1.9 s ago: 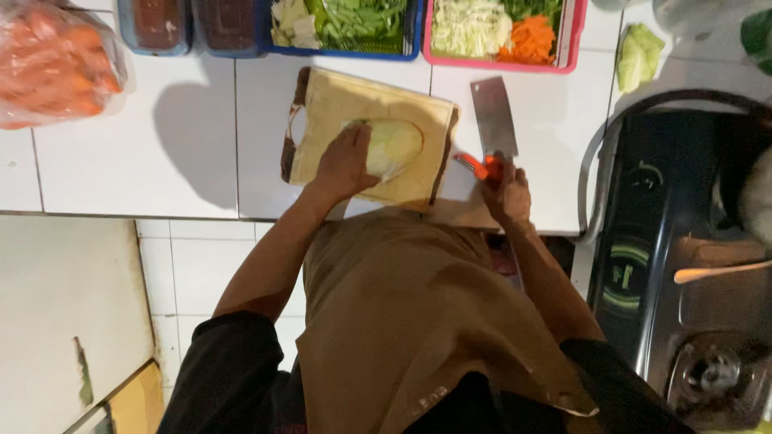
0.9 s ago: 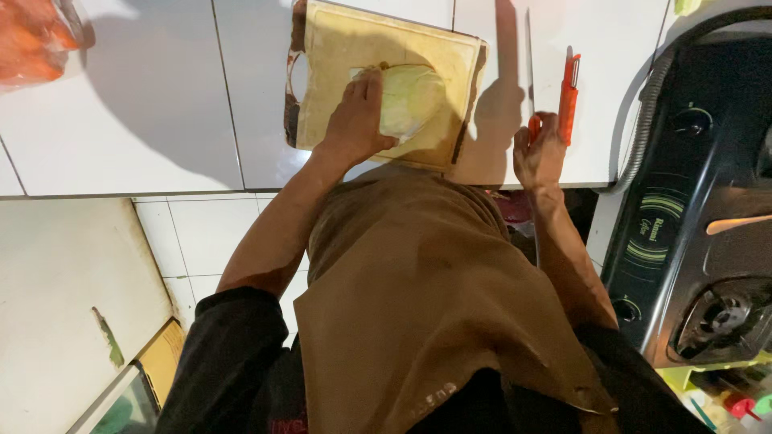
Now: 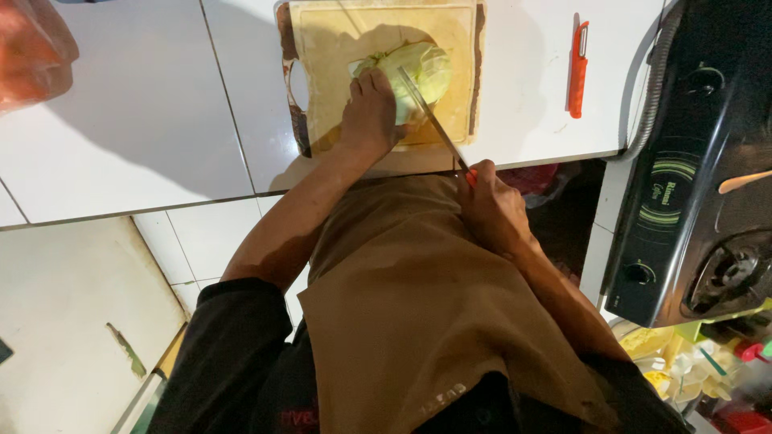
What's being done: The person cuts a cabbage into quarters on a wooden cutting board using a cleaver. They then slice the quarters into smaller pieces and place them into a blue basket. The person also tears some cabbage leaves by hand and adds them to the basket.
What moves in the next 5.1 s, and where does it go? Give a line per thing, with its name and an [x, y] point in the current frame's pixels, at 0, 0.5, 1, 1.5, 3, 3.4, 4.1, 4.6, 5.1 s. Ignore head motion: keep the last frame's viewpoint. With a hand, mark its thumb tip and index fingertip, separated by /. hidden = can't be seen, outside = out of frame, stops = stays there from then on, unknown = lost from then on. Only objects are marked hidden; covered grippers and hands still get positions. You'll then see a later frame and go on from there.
cleaver with orange handle: [434, 121] [448, 119] [434, 103] [416, 81] [413, 108] [488, 73] [478, 60] [457, 65] [400, 148]
cabbage chunk with stem: [402, 80] [401, 90] [398, 93] [397, 98] [212, 79] [187, 89] stops
pale cabbage section: hidden hidden hidden [434, 77] [434, 77] [434, 77] [381, 103] [352, 122] [354, 108]
left hand: [408, 131]/[377, 75] [407, 136]/[375, 75] [411, 135]/[379, 77] [416, 137]/[383, 80] [252, 108]/[179, 71] [365, 90]/[365, 37] [381, 103]/[367, 75] [350, 109]/[353, 117] [378, 147]/[326, 96]
right hand: [460, 181]/[479, 175] [468, 177]/[484, 176] [454, 156]/[468, 152] [439, 136]/[451, 133] [451, 155]/[458, 151] [493, 132]/[493, 140] [478, 114]/[496, 112] [479, 119]/[476, 135] [444, 179]/[458, 178]

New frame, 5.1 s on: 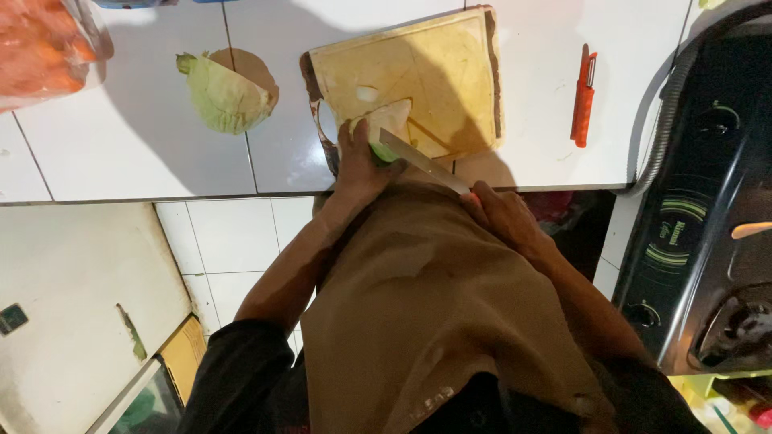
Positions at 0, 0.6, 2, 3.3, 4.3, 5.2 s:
cleaver with orange handle: [425, 165] [420, 149] [495, 81] stops
pale cabbage section: [386, 127] [383, 126] [370, 140] [372, 169] [372, 169] [328, 129]
white cabbage core piece: hidden [408, 111] [408, 111] [545, 248] hidden hidden
left hand: [404, 164]/[360, 114] [410, 160]/[361, 117] [380, 174]/[340, 123] [400, 128]/[401, 105] [486, 195]/[495, 167] [339, 152]/[311, 117]
right hand: [465, 198]/[479, 197] [447, 176]/[461, 183] [425, 136]/[439, 81] [553, 253]/[550, 245] [595, 234]/[581, 235] [333, 139]/[335, 103]

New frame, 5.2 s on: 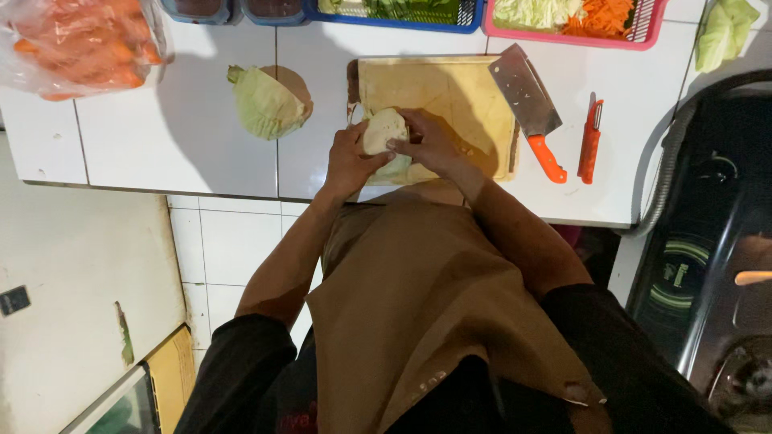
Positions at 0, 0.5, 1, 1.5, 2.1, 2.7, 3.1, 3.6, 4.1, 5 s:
cleaver with orange handle: [528, 102] [528, 102] [528, 102] [528, 102] [541, 107] [570, 103] [570, 103] [570, 103] [570, 103] [562, 100]
pale cabbage section: [386, 135] [422, 148] [432, 150] [430, 155] [465, 135] [474, 166] [472, 172] [474, 171] [460, 164] [430, 116]
inner cabbage wedge: hidden hidden hidden [403, 165] [340, 95] stops
green cabbage leaf: hidden hidden hidden hidden hidden hidden hidden [490, 160] [534, 146] [693, 68]
left hand: [395, 156]/[371, 123] [425, 163]/[416, 122] [432, 169]/[433, 128] [401, 187]/[403, 144] [437, 147]/[416, 123] [444, 169]/[455, 150] [452, 180]/[458, 157] [446, 190]/[454, 178] [426, 162]/[422, 151] [415, 124]/[406, 108]
right hand: [392, 143]/[396, 113] [439, 158]/[438, 127] [437, 156]/[436, 139] [438, 156]/[434, 133] [532, 139]/[545, 130] [511, 141]/[509, 120] [482, 155]/[476, 153] [503, 135]/[500, 144] [569, 122]/[562, 121] [534, 145]/[564, 130]

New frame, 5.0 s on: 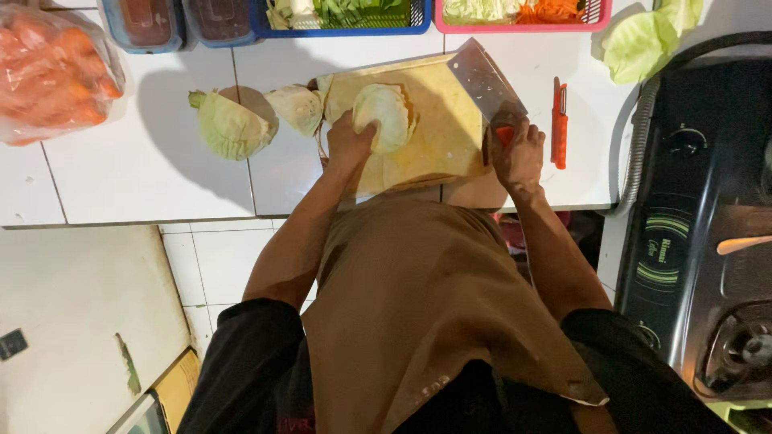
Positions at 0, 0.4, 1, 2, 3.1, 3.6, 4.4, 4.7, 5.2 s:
cleaver with orange handle: [491, 89] [472, 111] [410, 112] [401, 110] [360, 106] [349, 130] [354, 126] [350, 138] [355, 131]
pale cabbage section: [384, 116] [410, 116] [409, 111] [388, 117] [430, 85] stops
handful of cabbage pieces: hidden hidden hidden hidden [369, 120] [369, 127] [364, 134] [364, 139] [365, 145]
left hand: [373, 125]/[364, 110] [391, 126]/[377, 98] [402, 129]/[377, 99] [377, 130]/[357, 108] [377, 133]/[354, 102] [357, 128]/[353, 120] [359, 140]/[348, 142] [361, 141]/[349, 144] [369, 148]/[350, 139]
right hand: [493, 134]/[520, 116] [480, 158]/[488, 150] [441, 161]/[453, 159] [438, 153]/[449, 148] [416, 144]/[424, 131] [416, 154]/[424, 155] [418, 161]/[427, 157] [409, 167]/[419, 165] [412, 163]/[420, 155]

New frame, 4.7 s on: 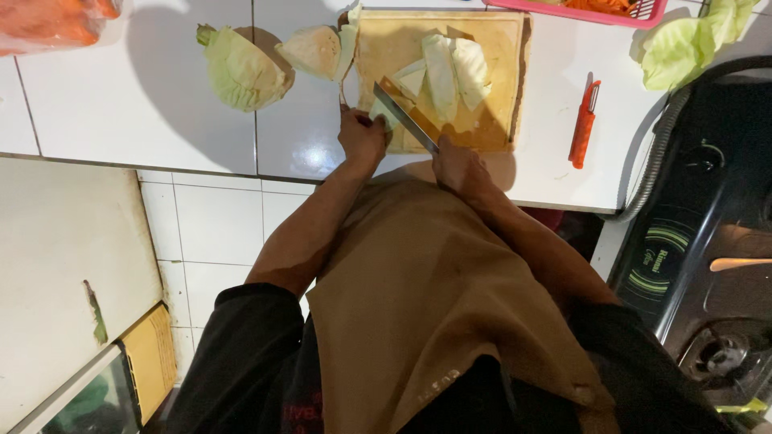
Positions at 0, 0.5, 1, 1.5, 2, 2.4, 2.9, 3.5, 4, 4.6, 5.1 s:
cleaver with orange handle: [407, 118] [408, 113] [534, 118] [525, 110] [528, 110] [521, 115] [510, 119] [488, 123] [488, 124] [462, 119] [457, 115]
handful of cabbage pieces: [385, 116] [388, 123] [414, 95] [387, 56] outside outside outside outside stops
thick cabbage slice pieces: [440, 77] [440, 77] [440, 77] [440, 77] [440, 77] [440, 77] [440, 77] [449, 86] [443, 94] [435, 103] [433, 103]
left hand: [381, 117]/[367, 118] [391, 126]/[372, 113] [413, 108]/[406, 56] [391, 68]/[382, 40] outside outside outside [424, 87]/[449, 49] [414, 108]/[434, 72] [421, 130]/[417, 87] [420, 119]/[412, 102]
right hand: [433, 153]/[442, 152] [434, 149]/[443, 142] [526, 154]/[533, 151] [516, 140]/[522, 141] [518, 139]/[524, 140] [515, 142]/[525, 144] [511, 148]/[520, 152] [497, 159]/[508, 159] [497, 162]/[509, 164] [482, 157]/[494, 160] [478, 154]/[489, 157]

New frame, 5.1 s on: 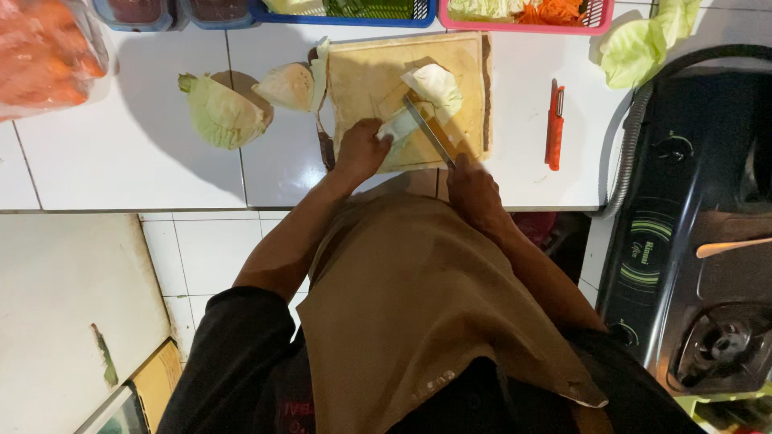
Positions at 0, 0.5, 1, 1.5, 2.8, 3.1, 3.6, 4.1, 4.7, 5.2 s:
cleaver with orange handle: [429, 133] [430, 128] [411, 133] [509, 101] [542, 95] stops
thick cabbage slice pieces: [401, 125] [397, 128] [402, 130] [406, 120] [392, 115] outside outside outside outside outside
left hand: [391, 141]/[382, 126] [385, 139]/[378, 130] [385, 136]/[374, 130] [388, 149]/[376, 139] [391, 131]/[388, 88] [330, 21]/outside outside outside outside outside
right hand: [449, 169]/[461, 170] [446, 162]/[457, 160] [434, 171]/[443, 161] [502, 150]/[517, 136] [389, 128]/[393, 87] [340, 11]/outside outside outside outside outside

